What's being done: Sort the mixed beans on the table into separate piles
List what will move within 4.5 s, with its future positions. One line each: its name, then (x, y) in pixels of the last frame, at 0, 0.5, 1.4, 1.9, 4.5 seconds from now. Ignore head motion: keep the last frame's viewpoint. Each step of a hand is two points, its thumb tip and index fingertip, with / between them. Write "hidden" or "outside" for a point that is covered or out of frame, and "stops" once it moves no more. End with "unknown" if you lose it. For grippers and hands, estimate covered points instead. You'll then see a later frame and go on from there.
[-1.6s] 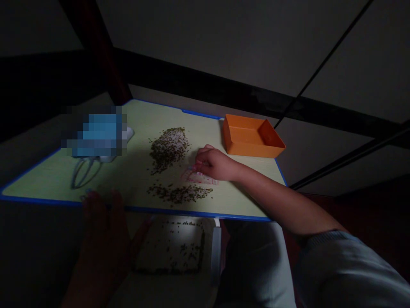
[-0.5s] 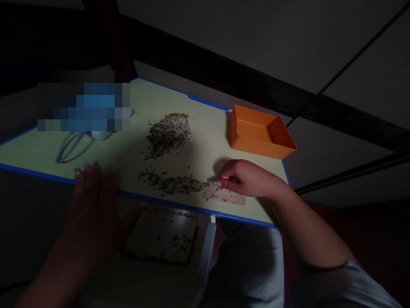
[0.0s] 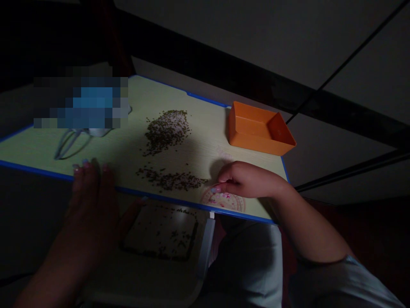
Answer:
pink transparent protractor: (223, 199) (228, 186) (229, 183) (229, 181) (232, 188)
right hand: (216, 190)/(232, 196) (222, 176)/(236, 182) (222, 174)/(235, 181) (224, 171)/(234, 179) (226, 178)/(236, 184)

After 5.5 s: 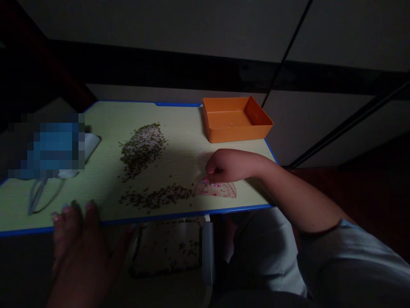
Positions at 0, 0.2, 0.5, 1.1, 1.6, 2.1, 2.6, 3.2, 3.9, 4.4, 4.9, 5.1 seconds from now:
pink transparent protractor: (215, 188) (214, 190) (212, 191) (208, 195) (208, 193) (207, 194) (207, 192) (203, 189) (207, 193) (206, 192) (203, 195) (204, 196)
right hand: (207, 179)/(219, 183) (204, 182)/(218, 185) (202, 184)/(217, 186) (197, 189)/(215, 186) (195, 186)/(213, 187) (195, 184)/(212, 186) (195, 183)/(213, 184) (191, 182)/(208, 182) (194, 188)/(211, 186) (193, 186)/(211, 184) (191, 190)/(208, 188) (193, 189)/(210, 188)

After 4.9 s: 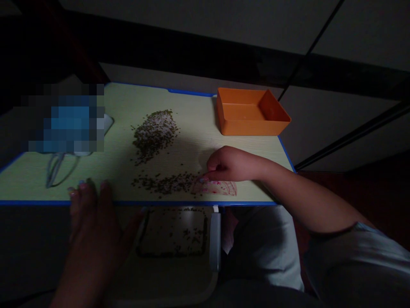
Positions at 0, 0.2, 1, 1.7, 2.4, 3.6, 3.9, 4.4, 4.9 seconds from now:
pink transparent protractor: (215, 186) (216, 186) (220, 194) (217, 193) (213, 191) (212, 191) (208, 191) (207, 191) (215, 188)
right hand: (203, 179)/(220, 179) (204, 178)/(221, 179) (208, 188)/(228, 187) (204, 185)/(224, 185) (203, 184)/(221, 185) (201, 181)/(219, 183) (197, 182)/(213, 185) (195, 181)/(211, 183) (201, 179)/(221, 179)

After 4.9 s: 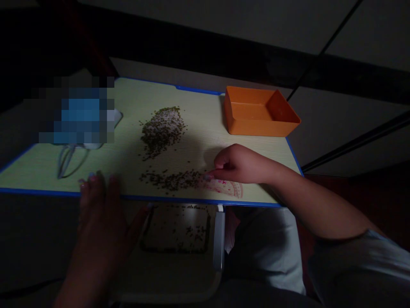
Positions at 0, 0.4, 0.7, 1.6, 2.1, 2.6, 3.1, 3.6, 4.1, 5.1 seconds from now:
pink transparent protractor: (222, 187) (221, 188) (220, 187) (217, 188) (215, 189) (215, 188) (216, 190) (215, 187) (212, 191) (211, 192)
right hand: (208, 177)/(228, 178) (209, 178)/(227, 179) (209, 177)/(227, 178) (205, 179)/(224, 180) (204, 180)/(223, 181) (204, 180)/(222, 181) (204, 179)/(222, 181) (203, 178)/(216, 177) (200, 182)/(214, 179) (200, 183)/(213, 180)

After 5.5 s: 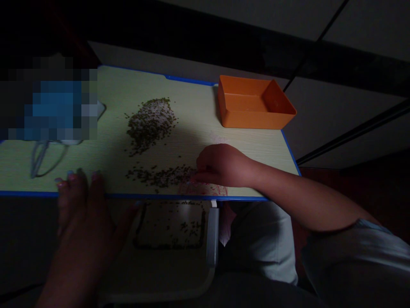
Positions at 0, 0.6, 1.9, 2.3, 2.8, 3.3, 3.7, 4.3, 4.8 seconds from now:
pink transparent protractor: (204, 188) (203, 189) (203, 186) (199, 187) (182, 180) (184, 187) (183, 187) stops
right hand: (189, 181)/(205, 178) (189, 180)/(206, 180) (191, 178)/(203, 176) (186, 180)/(203, 179) (169, 173)/(185, 171) (170, 178)/(190, 179) stops

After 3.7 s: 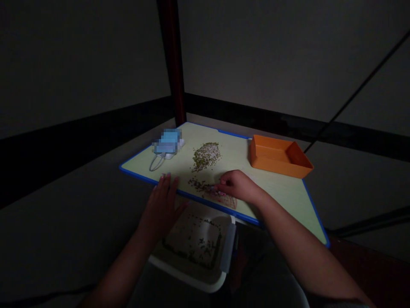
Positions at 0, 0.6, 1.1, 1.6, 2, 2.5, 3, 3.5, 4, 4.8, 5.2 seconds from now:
pink transparent protractor: (220, 197) (220, 199) (221, 198) (221, 196) (217, 196) (237, 185) (249, 185) (246, 193) (251, 196) stops
right hand: (214, 188)/(225, 192) (214, 189)/(225, 193) (214, 189)/(227, 193) (216, 188)/(227, 193) (211, 189)/(223, 192) (231, 177)/(243, 182) (251, 180)/(251, 182) (244, 186)/(246, 188) (247, 190)/(248, 190) stops

